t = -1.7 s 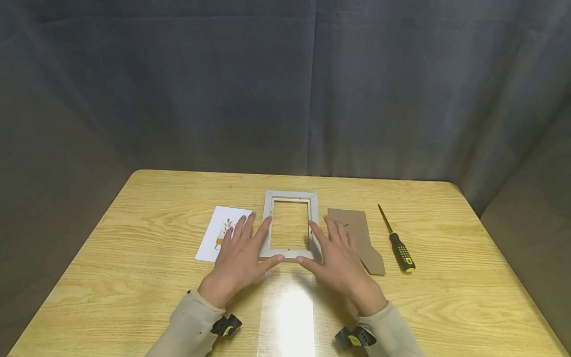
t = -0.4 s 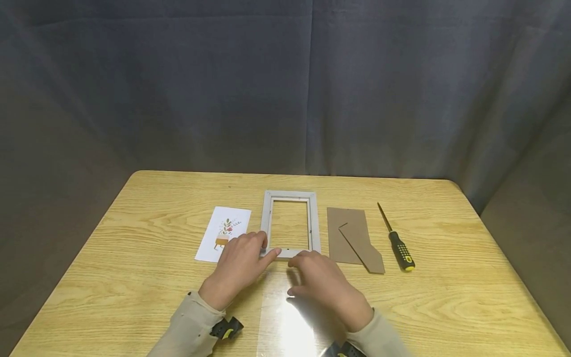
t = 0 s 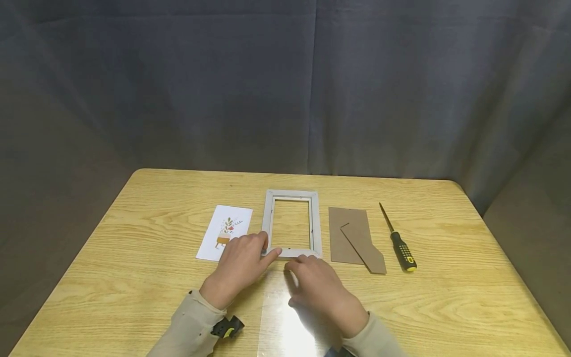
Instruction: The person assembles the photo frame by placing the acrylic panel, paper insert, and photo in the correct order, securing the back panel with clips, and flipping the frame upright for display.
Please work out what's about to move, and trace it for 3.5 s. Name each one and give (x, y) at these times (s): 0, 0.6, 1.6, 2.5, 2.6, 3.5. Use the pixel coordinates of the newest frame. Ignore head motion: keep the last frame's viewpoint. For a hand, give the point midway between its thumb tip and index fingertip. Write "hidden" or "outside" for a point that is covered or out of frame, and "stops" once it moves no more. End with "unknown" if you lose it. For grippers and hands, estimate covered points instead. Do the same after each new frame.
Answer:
clear acrylic panel: (287, 314) (287, 313) (286, 289) (299, 265) (301, 262) (311, 226)
left hand: (275, 248) (274, 249) (272, 241) (267, 231) stops
right hand: (291, 280) (291, 284) (297, 257) (312, 237) (315, 234) (325, 202)

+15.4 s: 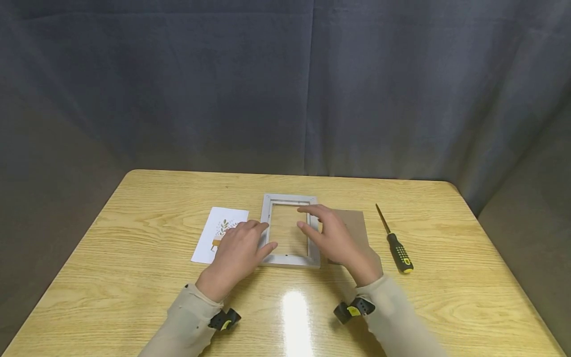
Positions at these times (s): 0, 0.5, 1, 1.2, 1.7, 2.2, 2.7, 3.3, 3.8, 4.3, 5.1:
left hand: (274, 232) (275, 234) (271, 232) (267, 231) (259, 225) (241, 223) (233, 226) (222, 230) (223, 237) (234, 236) (231, 231)
right hand: (298, 215) (298, 221) (299, 226) (298, 227) stops

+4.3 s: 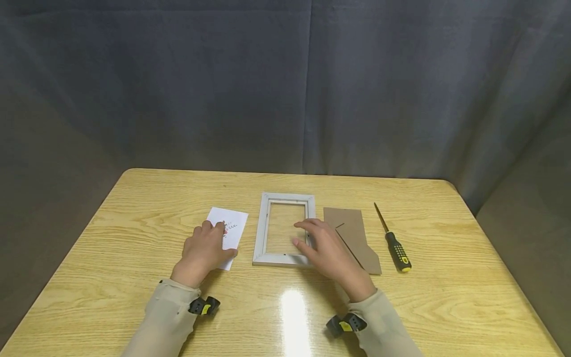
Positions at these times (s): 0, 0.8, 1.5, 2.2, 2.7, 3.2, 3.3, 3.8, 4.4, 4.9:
white paper photo with flower print: (219, 237) (219, 230) (230, 222) (242, 215) (251, 212) (260, 214) (261, 214) (269, 218) (268, 223) (271, 223)
left hand: (232, 235) (229, 230) (231, 218) (238, 208) (243, 209) (252, 213) (253, 213) (255, 216) stops

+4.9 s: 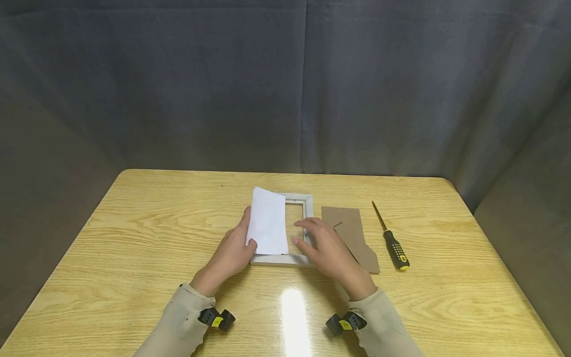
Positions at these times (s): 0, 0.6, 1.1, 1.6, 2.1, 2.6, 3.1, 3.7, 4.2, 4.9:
white paper photo with flower print: (269, 223) (270, 223) (273, 225) (279, 225) stops
left hand: (254, 220) (256, 219) (260, 223) (266, 226) (269, 226) (273, 229) (275, 233) stops
right hand: (295, 229) (294, 229) (294, 228) (295, 228) (295, 227) (301, 227) (307, 230) (307, 229) (306, 229) (319, 222)

